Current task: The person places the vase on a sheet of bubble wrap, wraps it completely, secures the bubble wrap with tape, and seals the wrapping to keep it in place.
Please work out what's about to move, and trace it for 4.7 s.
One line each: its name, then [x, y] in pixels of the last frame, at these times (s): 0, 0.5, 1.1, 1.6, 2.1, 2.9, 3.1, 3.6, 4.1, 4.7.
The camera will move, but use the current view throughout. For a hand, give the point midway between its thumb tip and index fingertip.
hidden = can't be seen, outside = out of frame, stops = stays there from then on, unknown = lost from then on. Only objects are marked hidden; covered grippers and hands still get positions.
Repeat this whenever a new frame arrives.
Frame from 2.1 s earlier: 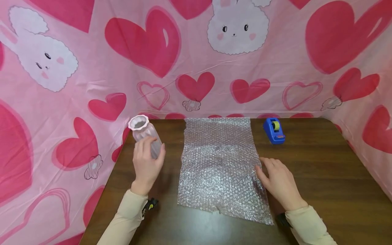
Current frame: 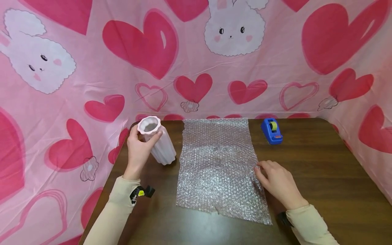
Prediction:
pale pink ribbed vase: [158, 142] [180, 150] [204, 160] [215, 165] [217, 167] [220, 171] [221, 175] [220, 185] [220, 190] [221, 190]
left hand: [152, 128] [177, 135] [197, 145] [206, 149] [202, 147] [209, 164] [213, 175] [209, 186] [208, 193] [212, 197]
right hand: [258, 170] [252, 168] [237, 171] [228, 175] [230, 177] [237, 179] [237, 181] [234, 188] [233, 193] [234, 192]

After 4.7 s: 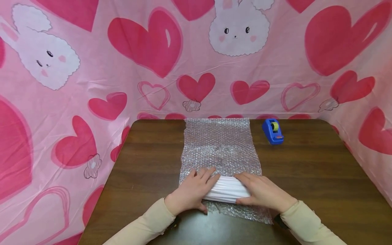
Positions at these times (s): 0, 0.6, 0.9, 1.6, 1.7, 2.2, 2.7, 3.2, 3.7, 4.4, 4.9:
pale pink ribbed vase: [223, 189] [223, 188] [223, 187] [222, 186] [222, 185] [222, 186] [222, 185] [222, 184] [222, 183] [221, 181] [220, 179]
bubble wrap sheet: [221, 167] [221, 167] [221, 166] [221, 165] [221, 165] [221, 164] [221, 164] [220, 163] [221, 163] [220, 161] [220, 159]
left hand: [214, 196] [214, 187] [215, 191] [216, 187] [216, 187] [215, 186] [218, 188] [220, 188] [220, 187] [219, 184] [220, 182]
right hand: [236, 191] [233, 189] [231, 192] [228, 196] [228, 196] [228, 191] [228, 189] [228, 187] [228, 187] [229, 185] [228, 188]

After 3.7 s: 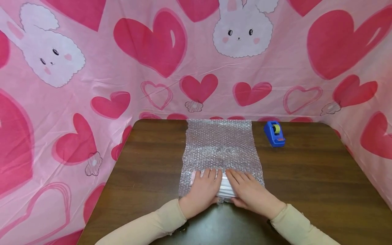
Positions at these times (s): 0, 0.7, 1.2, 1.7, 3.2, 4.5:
pale pink ribbed vase: [223, 184] [222, 182] [221, 179] [220, 177] [223, 173] [224, 174]
bubble wrap sheet: [222, 163] [222, 162] [222, 160] [221, 157] stops
left hand: [221, 187] [220, 185] [221, 182] [221, 181] [225, 176] [222, 177]
right hand: [229, 188] [230, 185] [229, 189] [230, 183] [230, 175] [229, 178]

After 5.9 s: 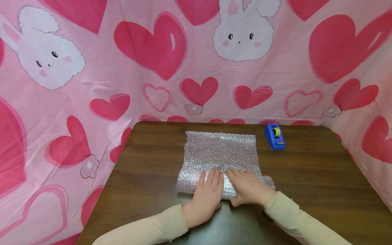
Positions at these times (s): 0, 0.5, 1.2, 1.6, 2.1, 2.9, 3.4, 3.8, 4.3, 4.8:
pale pink ribbed vase: [224, 184] [224, 184] [225, 182] [225, 184] [225, 181] stops
left hand: [222, 191] [221, 187] [221, 187] [222, 188] [226, 181] stops
right hand: [229, 189] [229, 186] [232, 187] [231, 187] [231, 186] [232, 183] stops

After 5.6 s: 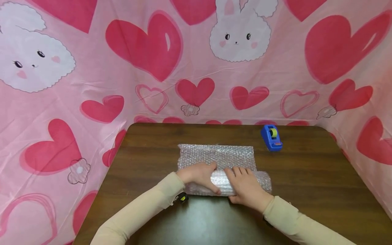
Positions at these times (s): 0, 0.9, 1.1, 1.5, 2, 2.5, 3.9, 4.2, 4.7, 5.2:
pale pink ribbed vase: [222, 182] [221, 179] [221, 179] [222, 178] [221, 176] [222, 179] [222, 171] [221, 173] [221, 171] [222, 168]
left hand: [219, 180] [218, 176] [220, 178] [219, 184] [219, 180] [220, 181] [216, 174] [216, 179] [217, 173] [215, 173]
right hand: [228, 185] [228, 184] [228, 182] [228, 181] [228, 179] [228, 182] [231, 179] [232, 178] [232, 176] [232, 172]

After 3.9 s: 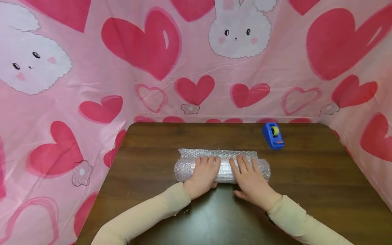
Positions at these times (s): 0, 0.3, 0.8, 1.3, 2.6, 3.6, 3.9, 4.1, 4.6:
pale pink ribbed vase: [223, 171] [223, 173] [222, 171] [223, 168] [223, 179] [224, 174] stops
bubble wrap sheet: [222, 167] [222, 171] [222, 170] [223, 168] [224, 179] [223, 174] stops

